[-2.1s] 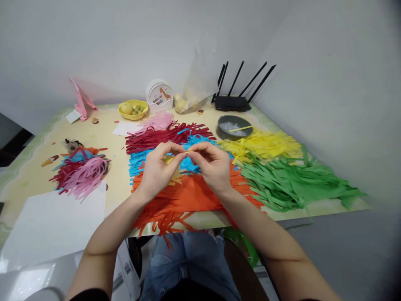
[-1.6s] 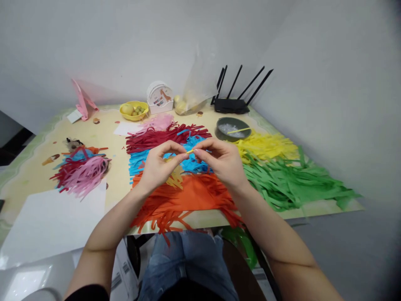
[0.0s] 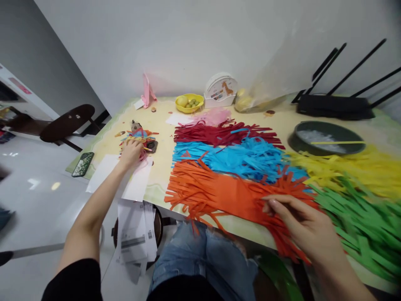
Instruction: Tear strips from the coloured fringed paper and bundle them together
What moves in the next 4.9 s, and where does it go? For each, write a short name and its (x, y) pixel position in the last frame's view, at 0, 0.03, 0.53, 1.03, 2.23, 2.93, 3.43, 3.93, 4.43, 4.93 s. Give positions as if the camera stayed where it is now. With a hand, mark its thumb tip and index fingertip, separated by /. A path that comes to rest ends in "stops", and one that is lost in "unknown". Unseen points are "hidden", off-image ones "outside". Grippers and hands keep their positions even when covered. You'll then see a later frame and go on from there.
green fringed paper sheet: hidden hidden hidden hidden outside (305, 101) (233, 169) (247, 177) (257, 187) (253, 189)
left hand: (143, 150)/(144, 150) (140, 149)/(143, 149) (152, 149)/(151, 148) (241, 174)/(236, 171) outside (271, 98)/(262, 102) (214, 168)/(214, 157) (208, 170)/(219, 161) (240, 188)/(223, 188) (237, 184)/(222, 183)
right hand: (267, 202)/(265, 204) (268, 202)/(265, 203) (317, 208)/(313, 208) outside outside outside (243, 171)/(243, 172) (280, 178)/(268, 176) (302, 198)/(275, 200) (264, 187)/(278, 198)

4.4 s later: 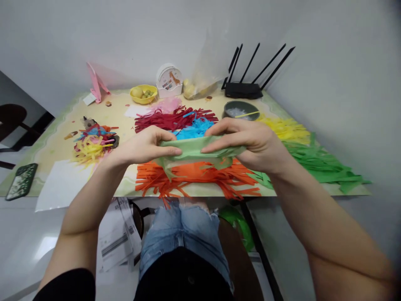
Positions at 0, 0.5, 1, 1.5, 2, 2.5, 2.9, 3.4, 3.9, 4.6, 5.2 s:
green fringed paper sheet: (193, 150) (192, 153) (193, 146) (194, 148) (193, 149) (193, 149) (190, 152) (193, 152) (192, 152) (205, 154) (197, 133)
left hand: (183, 154)/(174, 159) (182, 153)/(172, 155) (175, 144)/(180, 140) (172, 153)/(179, 155) (179, 151)/(174, 152) (175, 152)/(179, 152) (177, 155)/(173, 151) (180, 153)/(179, 153) (175, 157)/(180, 158) (179, 147)/(187, 148) (181, 118)/(187, 113)
right hand: (217, 147)/(204, 155) (198, 149)/(209, 155) (211, 144)/(207, 143) (217, 150)/(208, 156) (209, 150)/(204, 142) (212, 152)/(206, 152) (216, 160)/(202, 161) (208, 154)/(206, 155) (212, 156)/(204, 158) (195, 150)/(188, 143) (190, 112)/(184, 118)

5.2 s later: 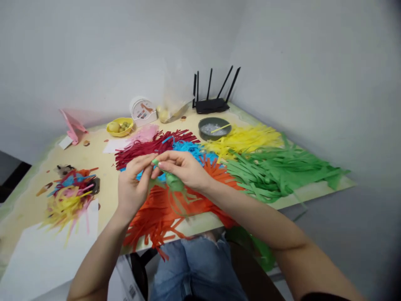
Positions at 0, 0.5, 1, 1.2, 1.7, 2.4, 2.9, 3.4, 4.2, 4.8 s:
green fringed paper sheet: (172, 180) (140, 148) (144, 152) (145, 155) (145, 162) (135, 182) (135, 185) (141, 185) (20, 254) (49, 227)
left hand: (153, 166)/(158, 158) (119, 138)/(121, 138) (137, 141)/(133, 144) (140, 143)/(138, 144) (163, 157)/(163, 157) (160, 161)/(159, 162) (164, 165)/(162, 165) (170, 169)/(167, 164) (40, 226)/(39, 223) (86, 204)/(87, 196)
right hand: (157, 165)/(155, 167) (192, 120)/(191, 122) (203, 129)/(204, 127) (207, 118)/(208, 121) (167, 154)/(170, 151) (157, 162)/(161, 160) (161, 162)/(164, 162) (168, 163)/(169, 165) (185, 204)/(181, 200) (200, 214)/(196, 205)

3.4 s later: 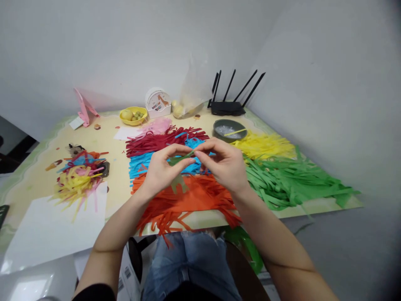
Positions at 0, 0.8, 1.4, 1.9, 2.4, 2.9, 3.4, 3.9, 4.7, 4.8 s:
green fringed paper sheet: (178, 167) (35, 219) (61, 199) (74, 199) stops
orange fringed paper sheet: hidden hidden hidden (194, 191) (198, 191) (200, 187) (101, 147) (167, 185) (187, 190) (189, 193)
left hand: (195, 159)/(192, 154) (54, 196)/(52, 194) (96, 184)/(97, 176) (199, 211)/(195, 203) (196, 201)/(195, 201) (187, 193)/(189, 194) (73, 139)/(72, 144) (162, 187)/(163, 185) (154, 186)/(168, 173) (155, 190)/(170, 183)
right hand: (195, 153)/(194, 155) (200, 197)/(196, 192) (207, 209)/(203, 201) (210, 204)/(205, 205) (209, 201)/(208, 201) (201, 211)/(192, 203) (206, 198)/(197, 183) (173, 194)/(168, 167) (216, 181)/(201, 175) (220, 183)/(205, 184)

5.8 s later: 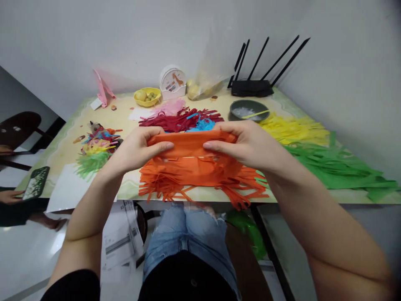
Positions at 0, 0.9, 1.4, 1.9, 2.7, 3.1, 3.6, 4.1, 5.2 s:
orange fringed paper sheet: (188, 145) (188, 152) (188, 147) (188, 147) (189, 161) (188, 159) (188, 154) (186, 156) (189, 167)
left hand: (177, 146)/(161, 152) (171, 156)/(164, 157) (171, 151)/(168, 149) (167, 151)/(173, 148) (186, 164)/(180, 172) (181, 158)/(182, 165) (175, 156)/(180, 158) (173, 159)/(177, 162) (179, 161)/(182, 164)
right hand: (201, 146)/(213, 151) (222, 157)/(211, 160) (206, 150)/(202, 141) (206, 148)/(201, 146) (212, 163)/(198, 169) (197, 158)/(194, 162) (203, 155)/(195, 155) (202, 155)/(194, 156) (203, 173)/(190, 169)

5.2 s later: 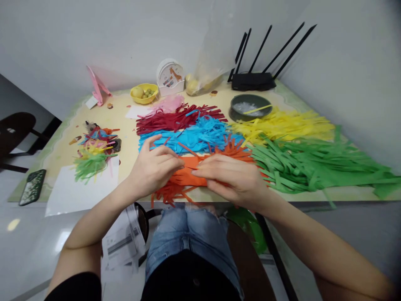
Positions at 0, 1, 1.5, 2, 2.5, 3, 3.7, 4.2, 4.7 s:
orange fringed paper sheet: (189, 170) (178, 133) (156, 122) (161, 125) (182, 144) (175, 168) (175, 175) (175, 173) (174, 176)
left hand: (178, 163)/(181, 167) (174, 119)/(177, 114) (138, 91)/(141, 95) (160, 96)/(158, 101) (187, 126)/(187, 127) (180, 153)/(182, 156) (177, 163)/(180, 166) (182, 163)/(179, 163) (183, 170)/(179, 167)
right hand: (205, 177)/(190, 173) (175, 121)/(172, 118) (239, 105)/(243, 104) unknown

